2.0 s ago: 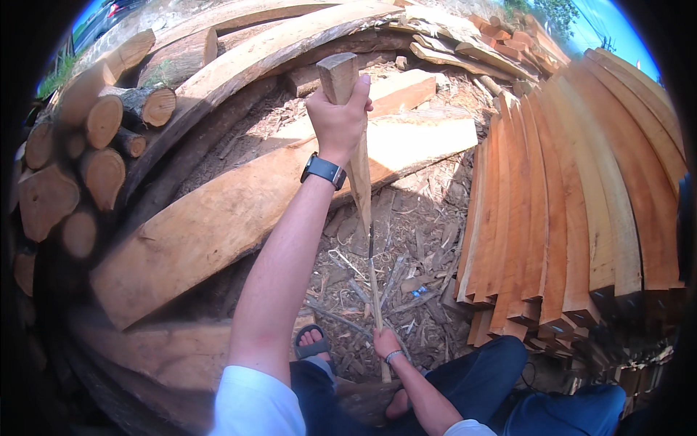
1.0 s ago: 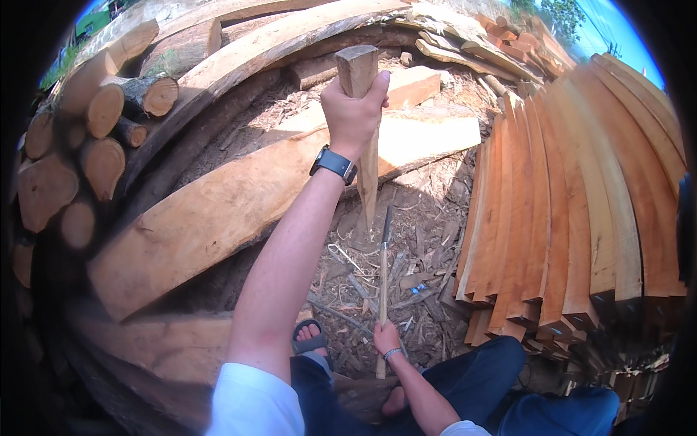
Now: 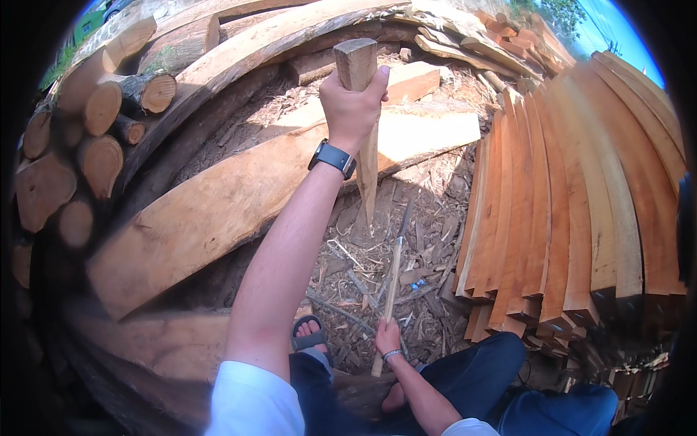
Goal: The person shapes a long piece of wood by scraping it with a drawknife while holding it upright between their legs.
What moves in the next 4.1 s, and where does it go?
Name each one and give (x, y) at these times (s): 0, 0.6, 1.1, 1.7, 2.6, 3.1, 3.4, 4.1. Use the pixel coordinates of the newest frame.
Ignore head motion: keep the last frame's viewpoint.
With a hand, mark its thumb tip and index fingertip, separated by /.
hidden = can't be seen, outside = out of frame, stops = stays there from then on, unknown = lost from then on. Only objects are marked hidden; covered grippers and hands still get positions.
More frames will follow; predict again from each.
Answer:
tapered wooden stake: (366, 140) (364, 139) (365, 142) (367, 143) (380, 151) stops
long knife with wooden handle: (393, 279) (372, 291) (394, 273) (379, 296) (381, 285) (374, 292) (406, 268) (395, 274)
left hand: (389, 70)/(381, 78) (388, 72)/(380, 78) (384, 71)/(376, 78) (381, 72)/(371, 79) (380, 78)/(370, 84) (378, 80)/(368, 85) (375, 82)/(366, 87) (379, 90)/(371, 92)

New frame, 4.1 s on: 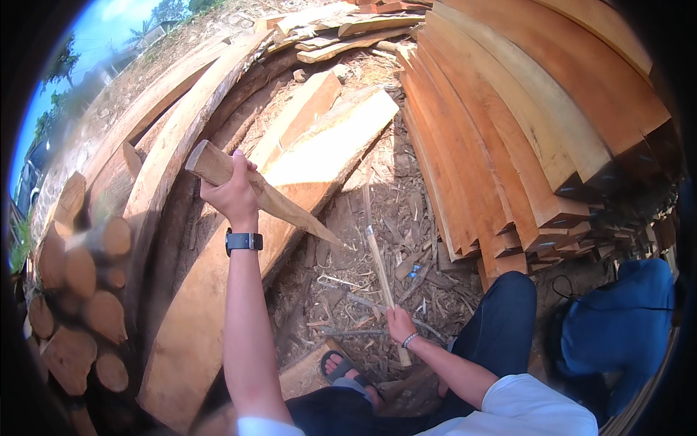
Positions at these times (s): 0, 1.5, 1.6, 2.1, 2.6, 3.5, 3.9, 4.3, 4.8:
long knife with wooden handle: (381, 272) (367, 292) (362, 278) (363, 270) (364, 284) (365, 296) (366, 280) (373, 297) (368, 297)
right hand: (387, 310)/(389, 317) (380, 326)/(386, 331) (380, 321)/(385, 324) (380, 320)/(386, 326) (382, 322)/(388, 326) (384, 326)/(391, 328) (378, 317)/(379, 324) (386, 327)/(392, 330) (383, 328)/(390, 329)

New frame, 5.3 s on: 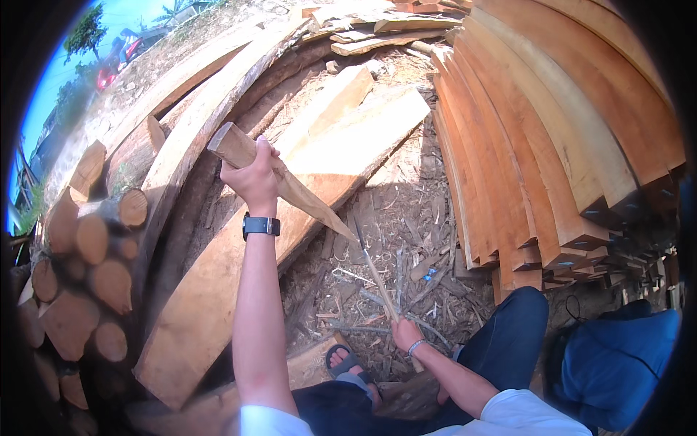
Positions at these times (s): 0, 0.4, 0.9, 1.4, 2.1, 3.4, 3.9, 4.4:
tapered wooden stake: (285, 183) (284, 185) (286, 182) (290, 184) (289, 188) (289, 196) (292, 196) (279, 196)
long knife with wooden handle: (381, 287) (381, 292) (380, 290) (384, 292) (397, 253) (396, 283) (403, 277) (396, 292)
left hand: (262, 137)/(258, 143) (264, 136)/(261, 143) (265, 135)/(261, 141) (267, 132)/(265, 139) (269, 133)/(265, 137) (269, 131)/(262, 130) (272, 128)/(266, 131) (259, 136)/(256, 141)
right hand: (391, 322)/(398, 323) (394, 325)/(400, 328) (393, 321)/(398, 328) (395, 323)/(400, 327) (401, 310)/(405, 314) (401, 319)/(404, 330) stops

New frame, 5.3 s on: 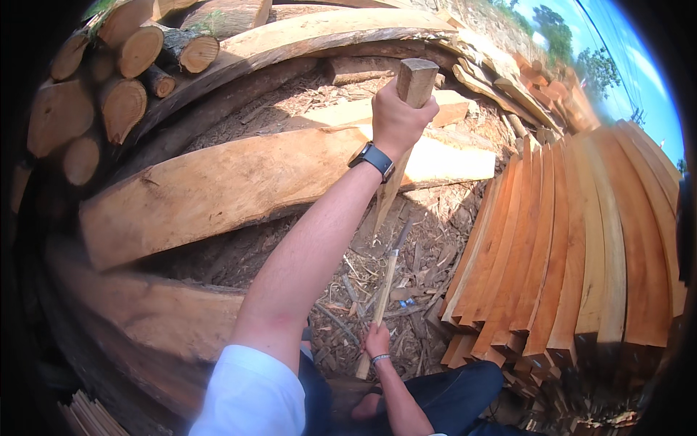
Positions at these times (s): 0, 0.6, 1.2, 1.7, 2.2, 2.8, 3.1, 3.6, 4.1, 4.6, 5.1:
tapered wooden stake: (400, 155) (418, 157) (472, 242) (416, 160) (395, 151) (398, 153) (408, 155) (409, 156) (404, 153) (405, 159) (339, 97)
long knife with wooden handle: (386, 290) (374, 294) (369, 316) (388, 281) (377, 290) (380, 289) (372, 305) (393, 290) (366, 303) (369, 299) (459, 262)
left hand: (434, 101)/(423, 96) (452, 111)/(431, 89) (522, 232)/(533, 215) (445, 126)/(429, 103) (415, 100)/(404, 97) (420, 104)/(409, 99) (433, 111)/(422, 103) (433, 111)/(423, 104) (430, 112)/(421, 104) (429, 110)/(417, 103) outside/(276, 8)
right hand: (373, 322)/(368, 330) (370, 326)/(370, 334) (360, 331)/(360, 339) (367, 322)/(368, 325) (361, 329)/(369, 330) (363, 333)/(372, 330) (360, 338)/(368, 336) (363, 334)/(371, 333) (357, 340)/(366, 336) (362, 336)/(366, 335) (428, 293)/(432, 295)

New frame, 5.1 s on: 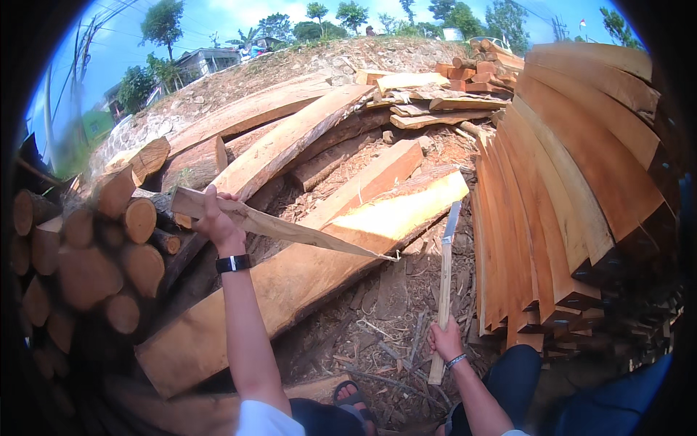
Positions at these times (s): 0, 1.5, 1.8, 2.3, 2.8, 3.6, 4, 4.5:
tapered wooden stake: (278, 228) (225, 333) (222, 345) (250, 339) (257, 335) (256, 340) (253, 335) (269, 333)
long knife with wooden handle: (444, 286) (329, 318) (315, 323) (310, 332) (335, 325) stops
left hand: (214, 186)/(215, 191) (134, 385)/(135, 384) (128, 401)/(129, 397) (150, 422)/(154, 421) (155, 416)/(161, 416) (160, 433)/(162, 429) (154, 421)/(158, 419) (182, 425)/(185, 422)
right hand: (431, 323)/(436, 323) (367, 361)/(372, 363) (367, 359)/(375, 363) (370, 369)/(377, 376) (372, 362)/(376, 373) (371, 367)/(377, 382) (371, 358)/(373, 378) (373, 361)/(378, 372)

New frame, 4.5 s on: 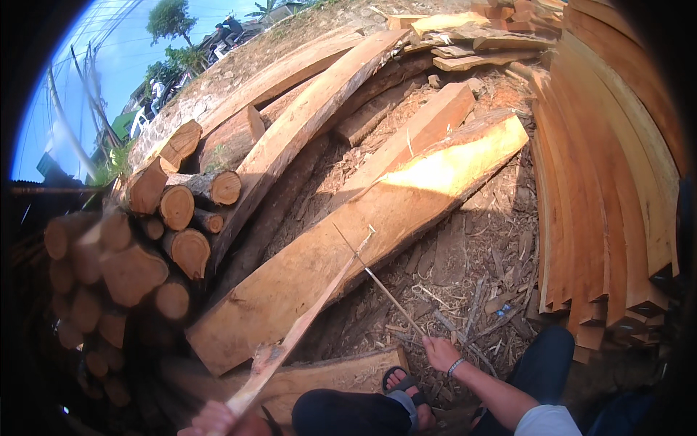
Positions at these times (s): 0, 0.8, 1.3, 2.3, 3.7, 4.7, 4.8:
long knife with wooden handle: (389, 295) (393, 278) (390, 282) (388, 287) (401, 298) (398, 284) (406, 295)

